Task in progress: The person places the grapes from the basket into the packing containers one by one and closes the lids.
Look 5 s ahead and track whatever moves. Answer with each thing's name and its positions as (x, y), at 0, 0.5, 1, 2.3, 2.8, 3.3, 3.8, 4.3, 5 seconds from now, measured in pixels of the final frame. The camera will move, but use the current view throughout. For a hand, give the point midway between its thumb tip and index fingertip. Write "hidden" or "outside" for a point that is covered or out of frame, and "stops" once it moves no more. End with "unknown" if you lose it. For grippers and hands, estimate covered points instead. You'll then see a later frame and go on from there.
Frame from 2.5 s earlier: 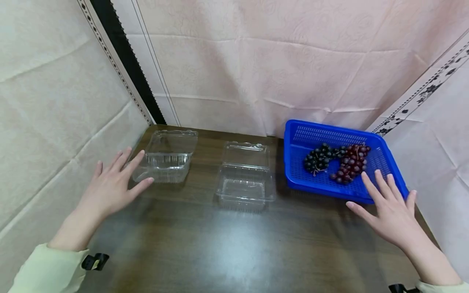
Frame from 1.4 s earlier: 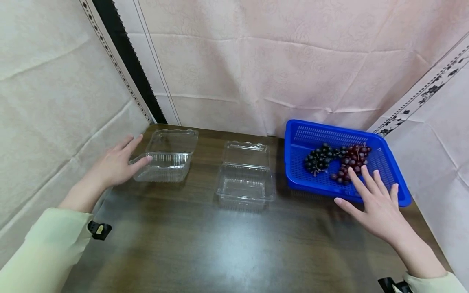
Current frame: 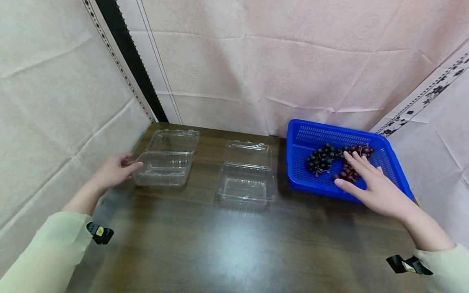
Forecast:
left hand: (135, 158) (134, 164) (136, 169) (138, 174) (138, 174) (139, 175) (140, 175) stops
right hand: (340, 166) (341, 159) (349, 150) (342, 148) (334, 152) (330, 154) (328, 151) (324, 154) (323, 159)

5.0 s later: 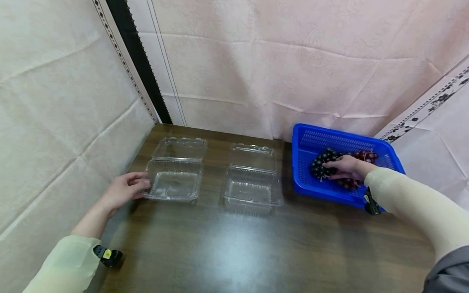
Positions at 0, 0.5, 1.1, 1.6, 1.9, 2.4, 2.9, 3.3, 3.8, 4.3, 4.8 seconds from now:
bunch of black grapes: (325, 164) (321, 164) (319, 156) (322, 144) (325, 138) (317, 134) (293, 136) (265, 141) (236, 145) (211, 154) (195, 163)
right hand: (328, 164) (328, 162) (326, 155) (326, 143) (332, 140) (324, 136) (300, 137) (273, 141) (245, 146) (218, 153) (202, 162)

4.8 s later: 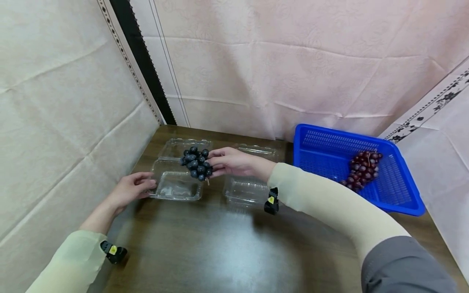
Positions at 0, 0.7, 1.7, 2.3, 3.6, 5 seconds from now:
bunch of black grapes: (197, 163) (185, 172) (179, 182) stops
right hand: (204, 162) (189, 166) (174, 173) (173, 174) (199, 141) (208, 136)

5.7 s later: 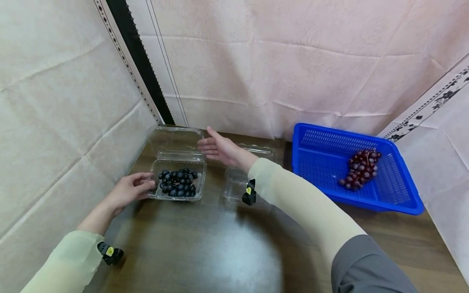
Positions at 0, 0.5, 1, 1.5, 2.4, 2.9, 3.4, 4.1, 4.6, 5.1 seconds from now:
clear plastic clamshell container: (177, 169) (176, 174) (174, 178) stops
left hand: (152, 179) (153, 178) (153, 179) (144, 176) (144, 186) (146, 188) (147, 188) (143, 185) stops
right hand: (201, 136) (193, 144) (187, 164) (187, 175) (188, 180) (187, 174) (191, 167) (198, 190) (189, 197) (185, 200)

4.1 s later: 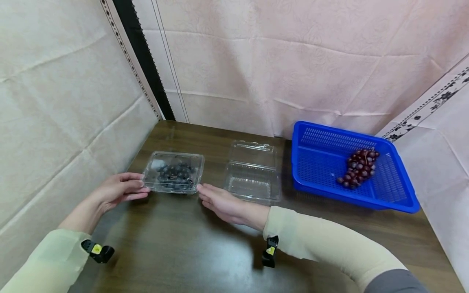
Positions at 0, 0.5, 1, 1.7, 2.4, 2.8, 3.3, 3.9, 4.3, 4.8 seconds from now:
left hand: (144, 180) (143, 179) (143, 178) (140, 177) (143, 156) (159, 150) (188, 151) (213, 160) (219, 166) (224, 174)
right hand: (199, 186) (189, 192) (185, 195) (184, 194) (188, 196) (200, 191) (229, 172) (267, 150) (288, 141) (313, 137)

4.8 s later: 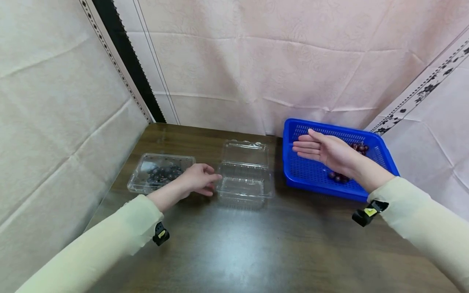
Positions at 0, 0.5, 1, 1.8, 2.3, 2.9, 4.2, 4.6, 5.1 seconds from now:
bunch of red grapes: (349, 164) (349, 164) (349, 164) (349, 164) (349, 164) (349, 164) (341, 161) (338, 159) (337, 159)
left hand: (216, 174) (217, 182) (218, 186) (218, 189) (218, 189) stops
right hand: (302, 133) (325, 132) (344, 139) (363, 148) (365, 150) (365, 151) (346, 156) stops

